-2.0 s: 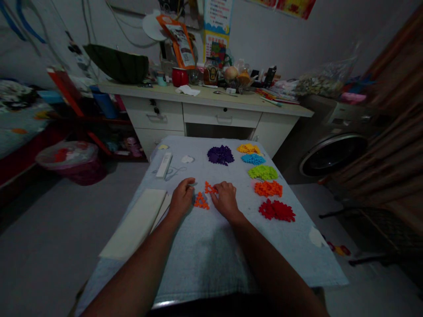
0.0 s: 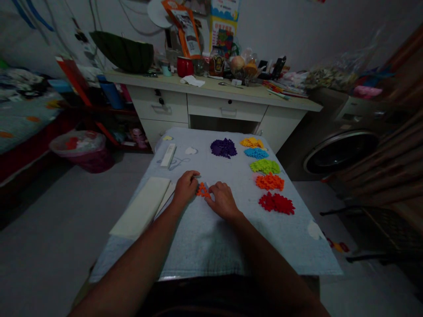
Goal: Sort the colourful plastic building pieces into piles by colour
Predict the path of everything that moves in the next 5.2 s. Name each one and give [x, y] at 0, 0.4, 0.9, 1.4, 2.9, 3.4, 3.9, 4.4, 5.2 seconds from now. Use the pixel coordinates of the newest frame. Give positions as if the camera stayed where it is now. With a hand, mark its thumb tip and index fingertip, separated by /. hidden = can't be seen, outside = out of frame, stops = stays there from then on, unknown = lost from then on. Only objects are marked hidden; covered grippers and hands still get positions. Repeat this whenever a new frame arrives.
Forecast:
orange triangular building piece: [203, 191] [205, 191] [214, 188] [273, 178] hidden hidden hidden hidden hidden
bunch of red building pieces: [276, 203] [276, 203] [276, 203] [276, 203] [276, 203] [276, 203] [274, 200] [264, 199] [226, 183]
right hand: [205, 198]/[208, 192] [212, 196]/[210, 192] [220, 192]/[217, 187] [277, 181]/[277, 177] [225, 195]/[225, 189] [250, 188]/[248, 185] [268, 198]/[282, 192] [256, 205]/[263, 191] [224, 181]/[226, 171]

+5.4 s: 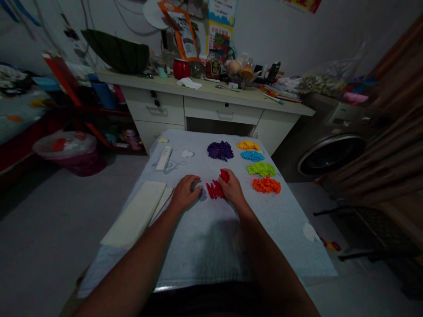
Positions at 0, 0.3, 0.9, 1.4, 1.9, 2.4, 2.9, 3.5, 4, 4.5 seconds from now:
bunch of orange building pieces: [266, 186] [266, 186] [266, 186] [266, 186] [266, 186] [263, 182] [252, 187] [237, 185] [214, 179] [216, 184]
left hand: [200, 187]/[201, 180] [210, 197]/[210, 182] [206, 191]/[208, 184] [212, 196]/[213, 183] [213, 200]/[213, 193] [211, 200]/[213, 192] [211, 200]/[214, 191] [215, 202]/[214, 187] [212, 195]/[205, 172] [198, 186]/[201, 178]
right hand: [221, 179]/[220, 170] [229, 181]/[232, 172] [237, 181]/[232, 172] [221, 188]/[219, 180] [247, 176]/[244, 171] [257, 184]/[268, 178] [247, 195]/[253, 183] [232, 192]/[236, 178] [205, 179]/[213, 171] [244, 178]/[245, 172]

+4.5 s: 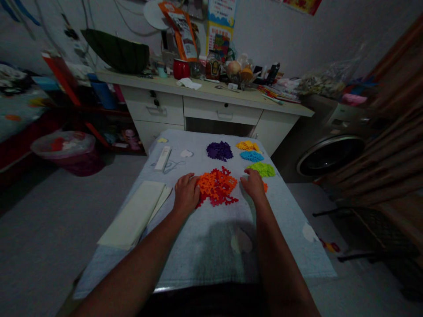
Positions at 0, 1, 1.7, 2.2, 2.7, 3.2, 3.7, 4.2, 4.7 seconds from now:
bunch of orange building pieces: [215, 184] [216, 180] [214, 179] [214, 178] [214, 178] [214, 178] [214, 178] [214, 178] [201, 171]
bunch of lime green building pieces: [263, 170] [263, 170] [263, 170] [263, 170] [252, 170] [228, 165] [224, 175] [225, 174] [209, 185]
left hand: [197, 186]/[200, 178] [207, 191]/[210, 185] [203, 187]/[201, 176] [201, 186]/[196, 176] [206, 190]/[207, 179] [209, 193]/[207, 178] [212, 194]/[211, 175] [205, 187]/[200, 178] [204, 185]/[200, 173]
right hand: [243, 178]/[244, 172] [250, 186]/[248, 181] [241, 187]/[242, 180] [253, 160]/[255, 157] [250, 168]/[257, 164] [221, 169]/[224, 163] [241, 169]/[247, 163] [239, 175]/[241, 166] [207, 177]/[202, 171]

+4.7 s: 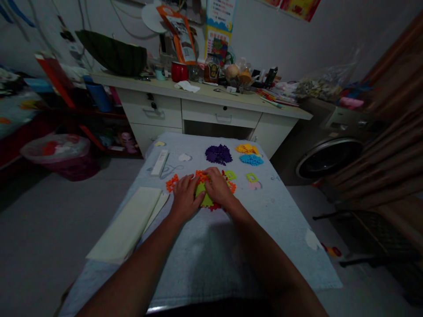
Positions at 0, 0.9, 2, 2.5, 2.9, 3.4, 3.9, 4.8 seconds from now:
bunch of red building pieces: [215, 206] [220, 200] [224, 195] stops
bunch of orange building pieces: [200, 178] [212, 180] [212, 180] [212, 180] [212, 180] [212, 180] hidden hidden
bunch of lime green building pieces: [209, 193] [248, 184] [242, 178] stops
bunch of light blue building pieces: [251, 159] [251, 159] [246, 159] [223, 172] [220, 177] stops
left hand: [203, 191]/[199, 178] [205, 197]/[208, 186] [203, 180]/[202, 175] [203, 179]/[203, 175] [208, 181]/[205, 173] [214, 192]/[212, 185] [210, 186]/[209, 184] [207, 184]/[206, 174]
right hand: [206, 182]/[201, 176] [227, 203]/[218, 199] [244, 166]/[249, 155] [229, 182]/[225, 165] [245, 160]/[254, 156] [251, 167]/[254, 159] [240, 167]/[240, 161] [217, 156]/[223, 146]

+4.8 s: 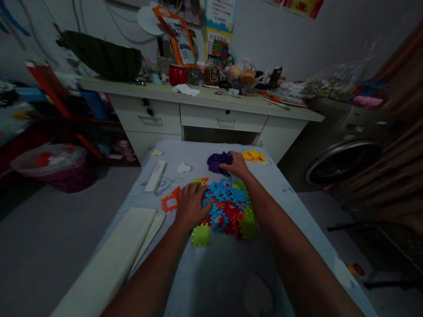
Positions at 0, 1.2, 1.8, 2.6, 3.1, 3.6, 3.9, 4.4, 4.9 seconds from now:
bunch of purple building pieces: [220, 162] [216, 196] [217, 199] stops
bunch of yellow building pieces: [254, 157] [254, 157] [254, 157] [254, 157] [248, 154] [249, 158] [249, 160] [234, 176] [234, 178]
left hand: [210, 200]/[208, 188] [193, 185]/[197, 179] [211, 199]/[211, 191] [208, 191]/[204, 180] [210, 197]/[209, 187] stops
right hand: [220, 166]/[226, 154] [213, 192]/[210, 174] [211, 168]/[215, 157] [220, 167]/[219, 163] [239, 157]/[251, 147] [246, 163]/[251, 155] [252, 164]/[251, 160] [234, 159]/[238, 154] [240, 163]/[246, 153]

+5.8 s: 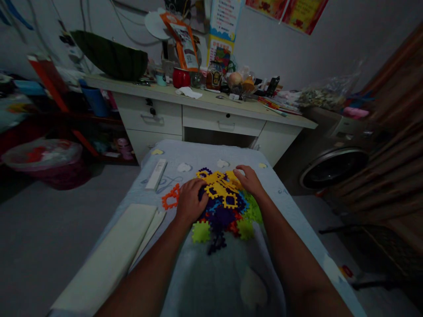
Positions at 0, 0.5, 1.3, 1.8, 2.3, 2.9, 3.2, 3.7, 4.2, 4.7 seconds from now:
bunch of purple building pieces: [220, 214] [220, 218] [220, 226] [218, 216] [222, 199] [208, 193] [211, 193] [215, 199] [229, 212] [232, 219]
bunch of yellow building pieces: [221, 187] [220, 189] [217, 196] [222, 199] [222, 193] [209, 197] [204, 193] [208, 211] [225, 194] [223, 187]
left hand: [204, 193]/[207, 184] [217, 215]/[208, 183] [211, 211]/[214, 182] [209, 249]/[202, 198] [220, 218]/[212, 183] [194, 211]/[191, 192] [210, 239]/[196, 197] [211, 220]/[194, 185] [211, 198]/[204, 167] [216, 185]/[205, 175]
right hand: [233, 170]/[234, 169] [224, 187]/[232, 177] [228, 197]/[225, 180] [234, 248]/[239, 201] [229, 207]/[230, 181] [220, 168]/[221, 165] [206, 166]/[215, 158] [203, 175]/[202, 172] [242, 187]/[238, 185] [236, 191]/[240, 183]

